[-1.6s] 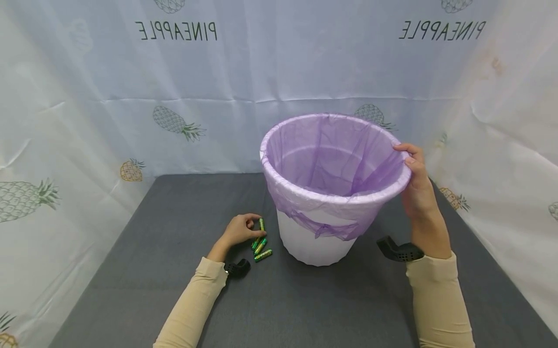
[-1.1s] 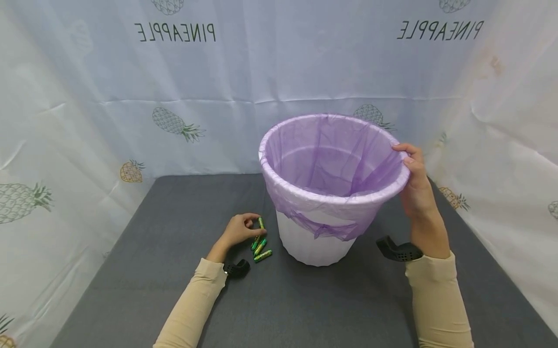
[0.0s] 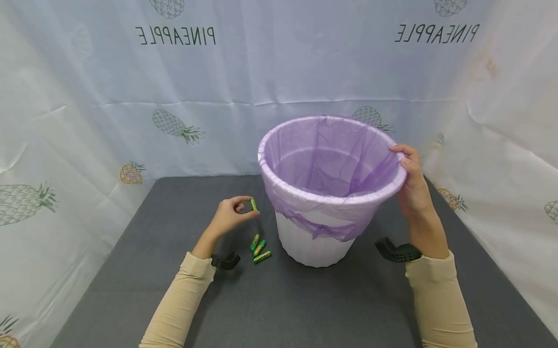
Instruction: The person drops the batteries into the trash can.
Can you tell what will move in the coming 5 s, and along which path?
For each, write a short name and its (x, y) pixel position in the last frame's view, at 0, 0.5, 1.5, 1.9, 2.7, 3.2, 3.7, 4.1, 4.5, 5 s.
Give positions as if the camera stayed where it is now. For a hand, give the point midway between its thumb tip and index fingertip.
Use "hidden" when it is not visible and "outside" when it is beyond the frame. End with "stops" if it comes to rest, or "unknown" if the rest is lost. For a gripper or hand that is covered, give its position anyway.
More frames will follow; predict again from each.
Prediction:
green and yellow battery: (254, 205) (249, 196) (242, 178) (243, 171) (249, 155) (261, 146) (271, 148) hidden hidden hidden
left hand: (255, 208) (251, 200) (244, 182) (243, 175) (249, 158) (261, 150) (272, 151) (271, 152) (262, 154) (245, 169)

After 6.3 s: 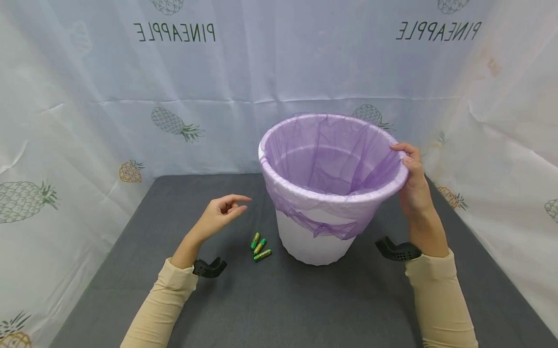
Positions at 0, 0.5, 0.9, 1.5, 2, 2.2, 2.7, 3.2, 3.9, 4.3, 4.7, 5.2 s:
green and yellow battery: (255, 240) (255, 240) (255, 240) (255, 240) (255, 240) (255, 240) (255, 240) (251, 236) (246, 222) (246, 215) (246, 209) (243, 197)
left hand: (247, 208) (249, 220) (248, 227) (252, 241) (254, 245) (254, 245) (254, 245) (251, 240) (245, 226) (244, 219) (243, 213) (239, 201)

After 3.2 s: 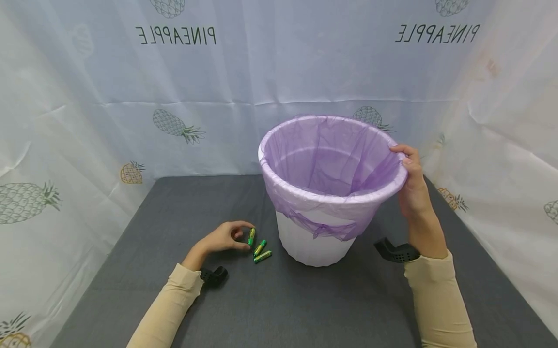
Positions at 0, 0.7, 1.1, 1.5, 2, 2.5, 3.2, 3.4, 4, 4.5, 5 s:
green and yellow battery: (251, 237) (246, 223) (245, 215) (245, 210) (242, 197) (242, 186) (240, 171) (240, 165) (252, 153) (265, 150) (270, 150)
left hand: (251, 241) (245, 227) (244, 220) (243, 214) (239, 202) (241, 191) (238, 175) (239, 169) (251, 157) (264, 154) (270, 154)

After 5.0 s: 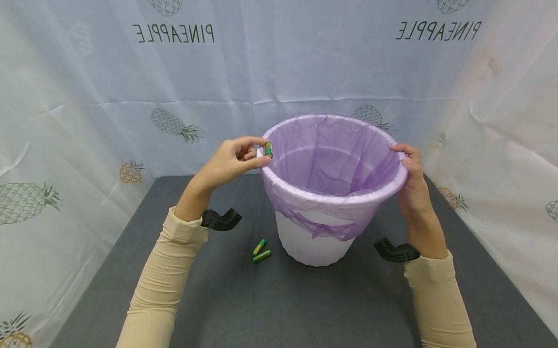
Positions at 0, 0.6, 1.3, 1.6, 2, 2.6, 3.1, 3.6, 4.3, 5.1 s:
left hand: (268, 154) (255, 160) (243, 189) (244, 201) (247, 213) (253, 233) (257, 246) (258, 252) (254, 257) (252, 248)

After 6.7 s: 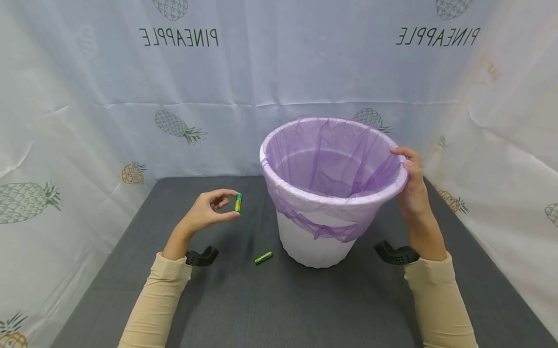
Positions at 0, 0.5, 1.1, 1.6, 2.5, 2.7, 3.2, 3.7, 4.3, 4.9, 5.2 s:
green and yellow battery: (238, 203) (238, 187) (237, 169) (240, 157) (259, 147) (265, 146) (276, 164) hidden hidden hidden hidden
left hand: (236, 208) (236, 191) (235, 174) (238, 162) (258, 152) (264, 151) (274, 153) (254, 161) (245, 197) (247, 227) (250, 236)

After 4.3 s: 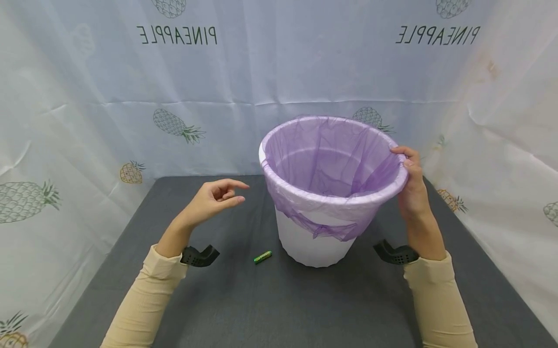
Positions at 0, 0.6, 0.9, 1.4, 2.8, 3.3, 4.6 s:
green and yellow battery: (262, 257) (262, 257) (262, 257) (262, 257) (262, 254) (258, 243) (242, 213)
left hand: (244, 196) (246, 227) (249, 236) (253, 249) (261, 259) (257, 248) (240, 217)

